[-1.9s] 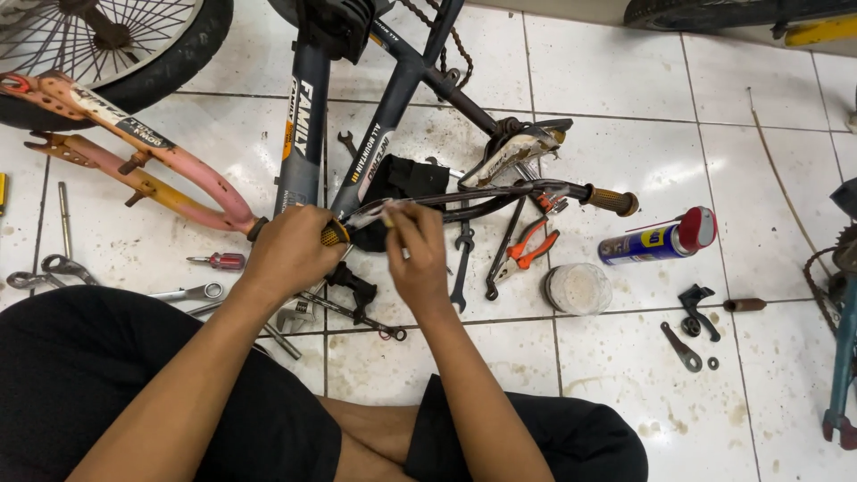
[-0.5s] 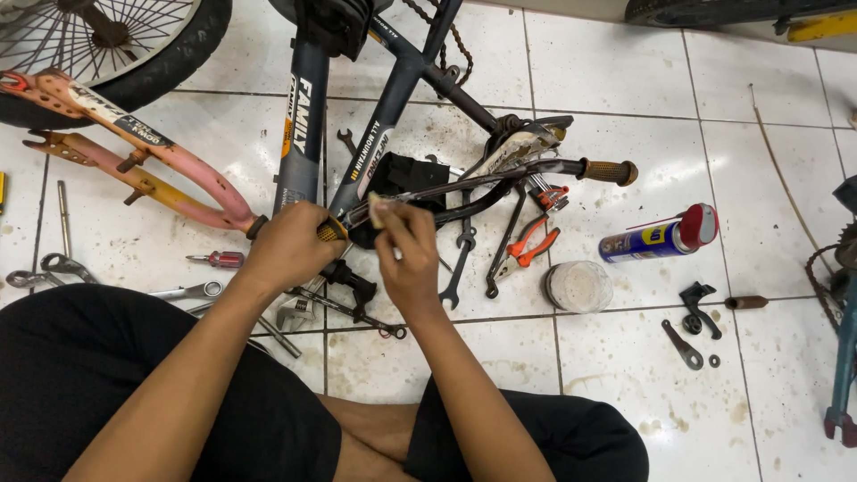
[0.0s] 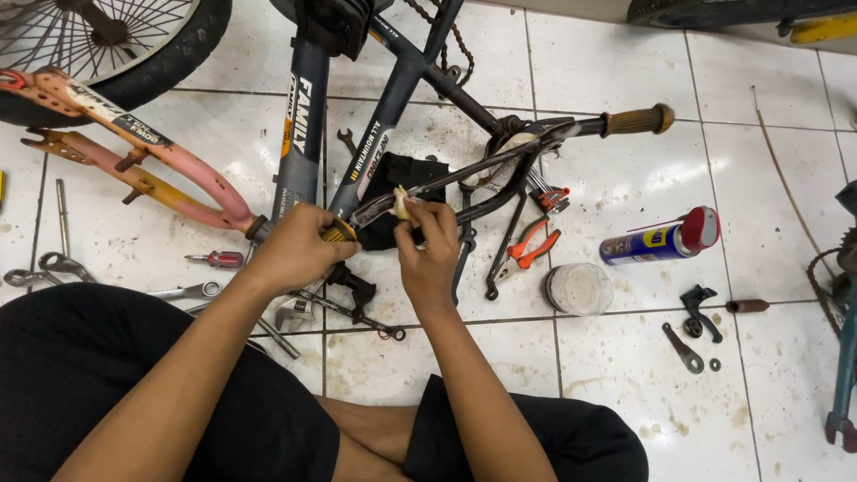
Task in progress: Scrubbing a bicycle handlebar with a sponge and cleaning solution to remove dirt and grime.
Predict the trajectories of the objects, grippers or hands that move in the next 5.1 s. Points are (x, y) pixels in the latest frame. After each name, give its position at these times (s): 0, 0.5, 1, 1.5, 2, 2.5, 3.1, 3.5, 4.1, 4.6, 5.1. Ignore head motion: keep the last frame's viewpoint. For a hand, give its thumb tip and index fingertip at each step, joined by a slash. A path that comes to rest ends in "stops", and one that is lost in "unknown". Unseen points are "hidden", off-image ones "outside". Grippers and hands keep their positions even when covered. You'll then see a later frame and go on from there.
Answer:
dark bicycle handlebar with brown grips: (466, 173) (481, 134) (476, 134) (488, 137) (502, 140) (488, 117) (480, 166) (473, 162) (440, 123) (453, 133) (437, 157)
small yellow sponge: (400, 204) (404, 208) (408, 208) (391, 223) (392, 227) (403, 208) (564, 233) (560, 271) (583, 288) stops
black cloth: (406, 185) (406, 185) (406, 185) (406, 185) (406, 185) (406, 185) (406, 185) (406, 185) (395, 213) (436, 186) (363, 181)
left hand: (349, 250)/(343, 248) (368, 251)/(359, 257) (367, 256)/(360, 258) (377, 263)/(361, 256) (383, 266)/(366, 257) (379, 259)/(365, 250) (367, 261)/(358, 251) (360, 253)/(352, 250) (348, 242)/(339, 234) (351, 244)/(342, 239) (337, 244)/(329, 250)
right hand: (410, 217)/(404, 203) (404, 223)/(403, 221) (407, 217)/(411, 215) (385, 225)/(388, 216) (391, 233)/(397, 220) (409, 214)/(410, 210) (578, 243)/(586, 231) (566, 261)/(571, 249) (412, 232)/(402, 216) (431, 220)/(440, 209) (382, 196)/(383, 170)

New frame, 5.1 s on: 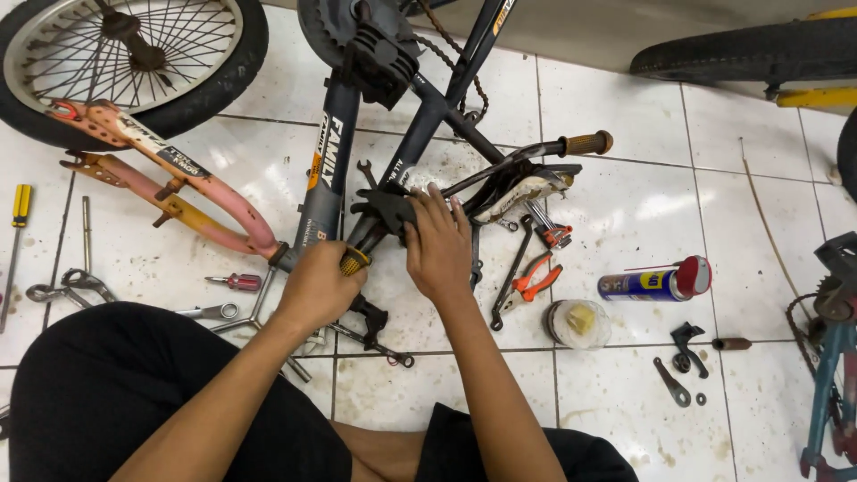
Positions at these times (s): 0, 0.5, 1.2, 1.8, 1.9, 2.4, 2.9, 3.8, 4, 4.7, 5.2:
dark bicycle handlebar with brown grips: (458, 187) (445, 187) (439, 196) (435, 197) (435, 199) (441, 199) (432, 200) (446, 184) (457, 167) (451, 229) (453, 222)
black cloth: (390, 210) (384, 200) (447, 174) (457, 176) (487, 159) (519, 152) (485, 153) (420, 230) (434, 227) (461, 276) (477, 263)
left hand: (358, 267)/(348, 272) (352, 270)/(337, 268) (351, 277)/(335, 271) (348, 281)/(328, 276) (347, 279)/(328, 276) (349, 279)/(326, 279) (348, 279)/(329, 276) (350, 278)/(340, 280) (353, 275)/(341, 280) (349, 280)/(334, 282) (350, 247)/(341, 186)
right hand: (404, 222)/(406, 197) (404, 220)/(380, 200) (463, 187)/(444, 162) (453, 193)/(439, 180) (488, 173)/(477, 161) (495, 192)/(489, 169) (470, 201)/(461, 170) (388, 272)/(392, 226) (424, 262)/(408, 235) (458, 301)/(460, 266) (479, 276)/(485, 252)

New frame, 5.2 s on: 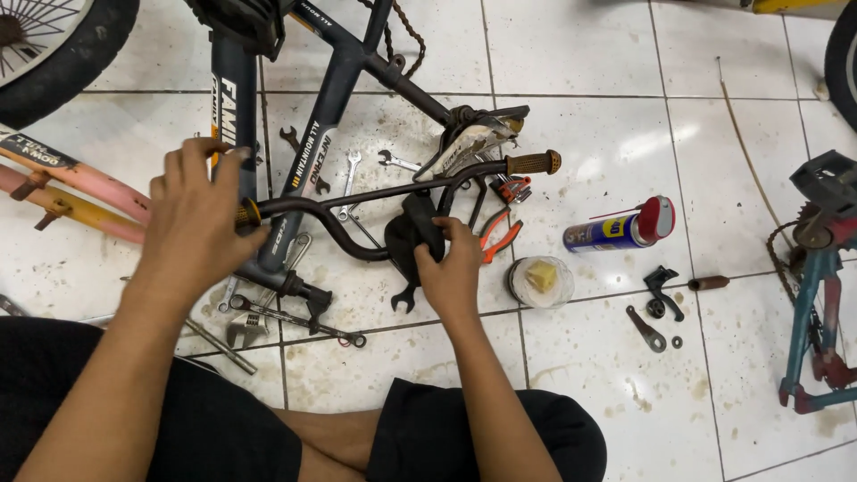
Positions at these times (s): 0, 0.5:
black cloth: (414, 238) (365, 223)
left hand: (268, 232)/(245, 163) (321, 227)/(331, 171)
right hand: (425, 250)/(431, 223) (365, 235)/(372, 207)

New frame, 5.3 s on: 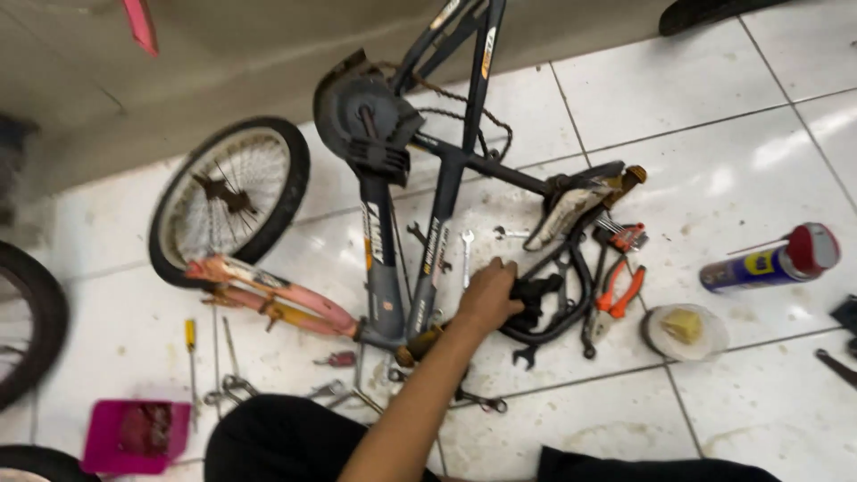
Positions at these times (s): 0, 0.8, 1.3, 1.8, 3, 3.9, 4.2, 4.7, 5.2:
dark bicycle handlebar with brown grips: (536, 268) (526, 271) (520, 274) (508, 282) (454, 297) (467, 283) (465, 284) (465, 278) (463, 277)
black cloth: (534, 297) (531, 274) (515, 288) (493, 283) (502, 272) (558, 240) (549, 245) (559, 236) (567, 229)
left hand: (514, 302)/(508, 277) (508, 273)/(507, 260) (495, 289)/(494, 273) (446, 333)/(446, 321) (364, 327)/(375, 324) (385, 326)/(384, 306) stops

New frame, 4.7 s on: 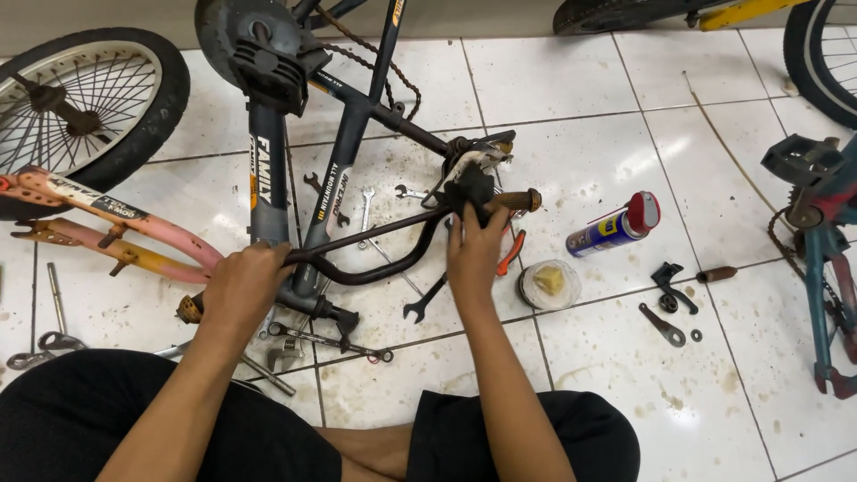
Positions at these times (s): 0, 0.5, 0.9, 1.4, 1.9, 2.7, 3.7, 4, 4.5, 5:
black cloth: (469, 191) (476, 185) (407, 250) (474, 201) (463, 208) (443, 208) (371, 260) (399, 246) (349, 265) (353, 266)
right hand: (458, 217)/(465, 200) (463, 216)/(476, 181) (402, 281)/(402, 260) (442, 230)/(465, 202) (454, 220)/(463, 203) (434, 229)/(449, 200) (357, 288)/(353, 268) (385, 280)/(392, 262) (355, 290)/(353, 269) (349, 293)/(349, 271)

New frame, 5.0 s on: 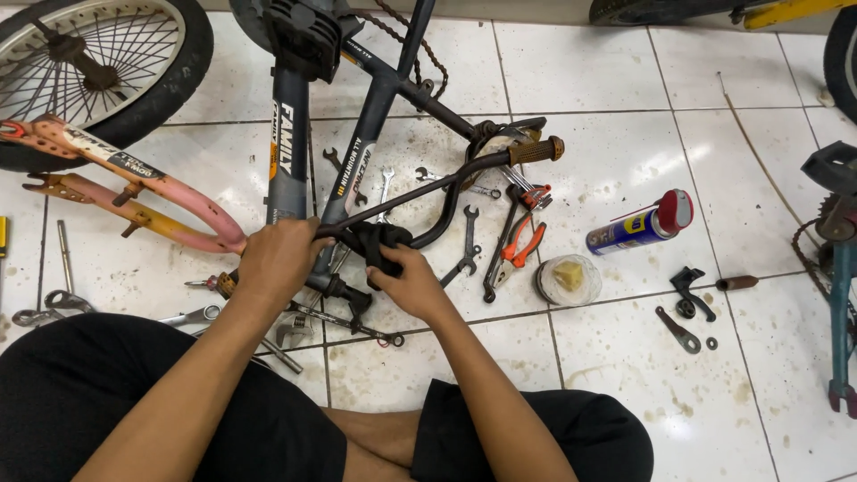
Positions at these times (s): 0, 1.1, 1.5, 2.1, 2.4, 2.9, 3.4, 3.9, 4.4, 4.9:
black cloth: (379, 245) (450, 217) (441, 221) (434, 225) (394, 247) (369, 244) (422, 239) (361, 248) (369, 241) (294, 258)
left hand: (325, 245)/(314, 230) (327, 249)/(317, 233) (327, 247)/(318, 232) (326, 247)/(317, 233) (327, 248)/(318, 232) (327, 248)/(317, 236) (326, 247)/(309, 242) (325, 248)/(305, 247) (298, 270)/(278, 251) (282, 269)/(278, 269)
right hand: (375, 272)/(374, 250) (447, 227)/(461, 227) (439, 244)/(449, 221) (423, 253)/(437, 233) (396, 265)/(409, 245) (368, 250)/(373, 243) (422, 263)/(432, 243) (365, 274)/(361, 236) (373, 272)/(369, 245) (306, 292)/(290, 261)

